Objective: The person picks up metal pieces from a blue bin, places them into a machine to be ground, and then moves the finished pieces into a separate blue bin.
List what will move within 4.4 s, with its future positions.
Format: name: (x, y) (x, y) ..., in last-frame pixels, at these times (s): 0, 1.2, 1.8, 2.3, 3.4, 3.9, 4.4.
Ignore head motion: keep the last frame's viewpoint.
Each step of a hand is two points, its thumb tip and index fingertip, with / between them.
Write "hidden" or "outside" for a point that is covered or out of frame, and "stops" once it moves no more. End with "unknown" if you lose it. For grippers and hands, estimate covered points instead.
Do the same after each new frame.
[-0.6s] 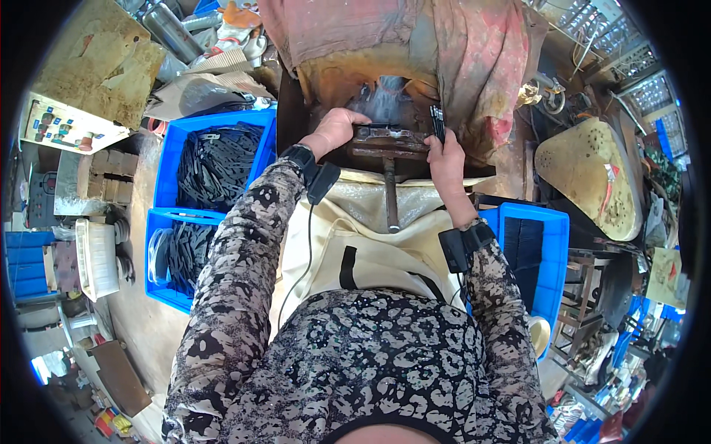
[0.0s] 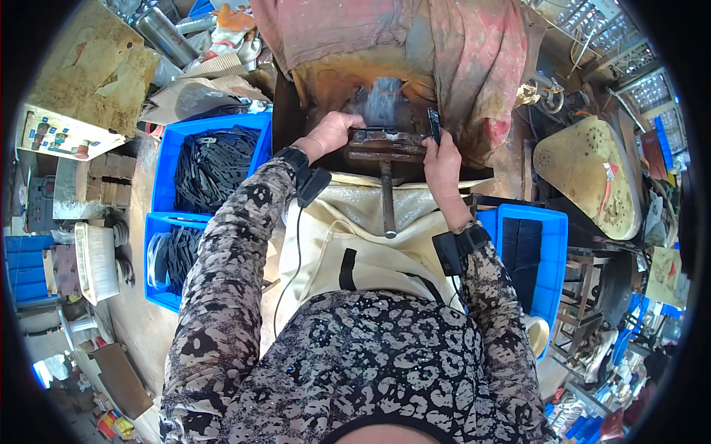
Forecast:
metal grinding jig with rod handle: (386, 152) (399, 123) (387, 96) stops
bunch of dark metal strips: (434, 125) (449, 124) (439, 129) (419, 134) (384, 188) (389, 207) (401, 182)
left hand: (348, 132)/(364, 127) (407, 116)/(406, 97) (398, 34)/(388, 15) (387, 119)/(388, 111) (382, 162)/(385, 137) (369, 173)/(379, 170) (400, 178)/(402, 187)
right hand: (431, 140)/(434, 133) (438, 133)/(436, 132) (427, 138)/(430, 136) (415, 141)/(425, 134) (396, 173)/(378, 173) (394, 194)/(367, 206) (391, 199)/(387, 197)

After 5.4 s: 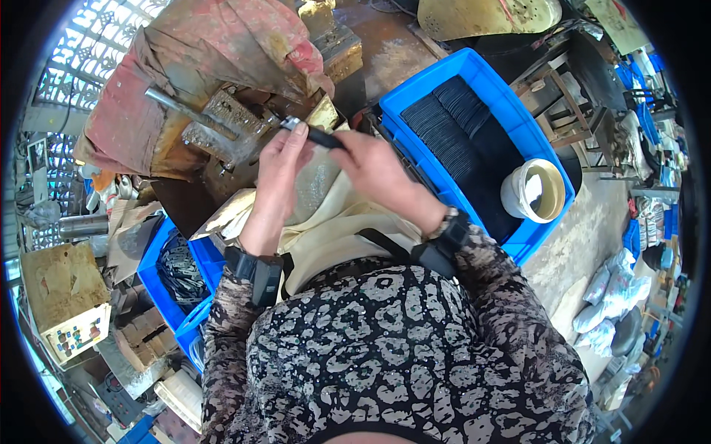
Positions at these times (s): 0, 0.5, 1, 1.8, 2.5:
small stack of dark metal strips: hidden hidden hidden (320, 112) (253, 114)
left hand: (295, 128)/(300, 132) (272, 122)/(266, 118) (277, 123)/(272, 121) (316, 114)/(323, 119) (254, 121)/(261, 128)
right hand: (341, 154)/(339, 137) (481, 174)/(481, 180) (474, 172)/(477, 175) (335, 144)/(336, 121) (483, 111)/(492, 117)

